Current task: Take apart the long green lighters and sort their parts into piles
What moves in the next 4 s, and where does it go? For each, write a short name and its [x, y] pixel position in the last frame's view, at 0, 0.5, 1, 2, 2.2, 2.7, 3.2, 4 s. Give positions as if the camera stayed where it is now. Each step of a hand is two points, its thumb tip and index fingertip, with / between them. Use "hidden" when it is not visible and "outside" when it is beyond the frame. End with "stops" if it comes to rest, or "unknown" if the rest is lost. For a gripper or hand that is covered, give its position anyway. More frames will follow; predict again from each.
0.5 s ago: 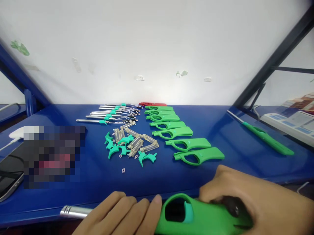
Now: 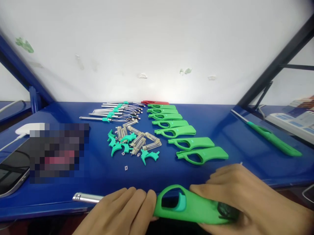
long green lighter with metal nozzle: [164, 205] [160, 193] [158, 182] [153, 181] [152, 180] [156, 181] [159, 181] [167, 181]
green lighter casing half: [196, 208] [194, 194] [188, 182] [175, 183] [177, 183] [202, 174] [248, 171] [250, 163]
dark-handled screwdriver: [227, 210] [233, 216] [207, 192] [192, 201] [191, 201] [233, 197] [283, 195] [229, 201]
right hand: [198, 213]/[200, 198] [210, 198]/[189, 183] [194, 194]/[184, 173] [165, 189]/[166, 177] [166, 189]/[167, 176] [196, 180]/[192, 162] [241, 179]/[235, 162] [206, 183]/[193, 175]

